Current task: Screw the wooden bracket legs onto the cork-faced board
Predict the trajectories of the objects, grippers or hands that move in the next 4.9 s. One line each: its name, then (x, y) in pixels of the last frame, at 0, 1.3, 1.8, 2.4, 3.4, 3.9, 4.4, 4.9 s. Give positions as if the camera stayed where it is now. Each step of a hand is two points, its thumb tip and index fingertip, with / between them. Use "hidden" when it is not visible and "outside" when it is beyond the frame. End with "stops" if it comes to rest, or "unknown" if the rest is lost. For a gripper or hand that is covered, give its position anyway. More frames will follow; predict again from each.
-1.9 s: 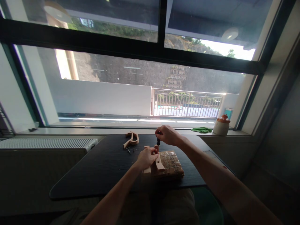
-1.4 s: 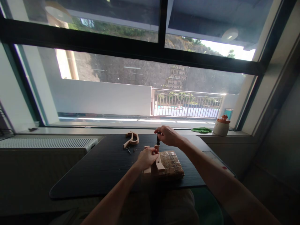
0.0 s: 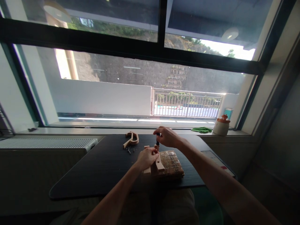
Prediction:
right hand: (157, 137)/(153, 135) (158, 136)/(154, 134) (156, 137)/(154, 136) (156, 137)/(154, 135) (157, 136)/(153, 132) (156, 138)/(153, 129) (154, 144)/(152, 141) (157, 145)/(156, 143)

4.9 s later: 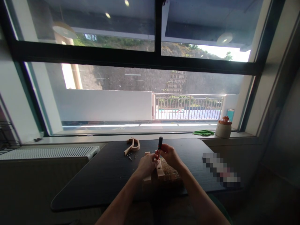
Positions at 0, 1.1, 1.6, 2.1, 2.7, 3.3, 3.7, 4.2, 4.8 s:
left hand: (158, 161)/(159, 160) (159, 161)/(159, 161) (159, 161)/(159, 161) (160, 161)/(159, 161) (157, 172)/(161, 161) (158, 164)/(159, 162) (159, 161)/(159, 161) stops
right hand: (158, 151)/(157, 148) (158, 147)/(157, 141) (158, 144)/(157, 137) (157, 143)/(156, 139) (155, 143)/(155, 140) (155, 144)/(156, 142) (155, 145)/(156, 143) (157, 143)/(155, 139) (158, 142)/(156, 138)

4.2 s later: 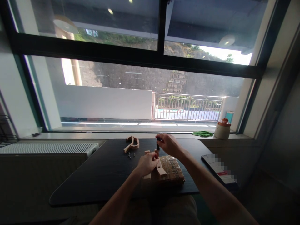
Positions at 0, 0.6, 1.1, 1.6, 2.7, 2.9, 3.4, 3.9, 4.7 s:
black-handled screwdriver: (158, 146) (159, 146) (159, 146) (159, 143) (157, 139) stops

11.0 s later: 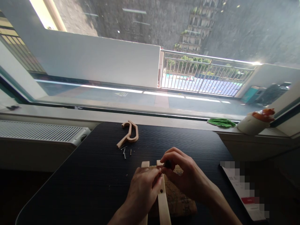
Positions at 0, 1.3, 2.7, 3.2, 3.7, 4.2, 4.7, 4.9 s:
black-handled screwdriver: (166, 165) (162, 168) (162, 166) (163, 164) (164, 164) (162, 152) (164, 149) (163, 151)
curved wooden bracket leg: (162, 193) (162, 194) (162, 195) (162, 194) (161, 194) (160, 180) (163, 178) (163, 179)
curved wooden bracket leg: (145, 164) (145, 164) (145, 164) (145, 170) (145, 169) (146, 158) (144, 199) (144, 200)
cork-faced board: (177, 197) (177, 197) (177, 197) (178, 198) (178, 198) (175, 183) (176, 179) (176, 180)
small metal screw: hidden hidden (160, 177) (162, 179) (163, 178) (161, 166) stops
left hand: (158, 177)/(160, 182) (159, 176)/(159, 183) (158, 217)/(166, 177) (154, 209)/(158, 186) (154, 207)/(158, 188) (152, 186)/(157, 174) (156, 181)/(161, 167) (160, 174)/(160, 169)
right hand: (165, 171)/(161, 166) (164, 171)/(159, 162) (166, 170)/(158, 163) (165, 169)/(158, 161) (166, 168)/(158, 161) (164, 156)/(156, 148) (166, 153)/(160, 145) (166, 154)/(159, 147)

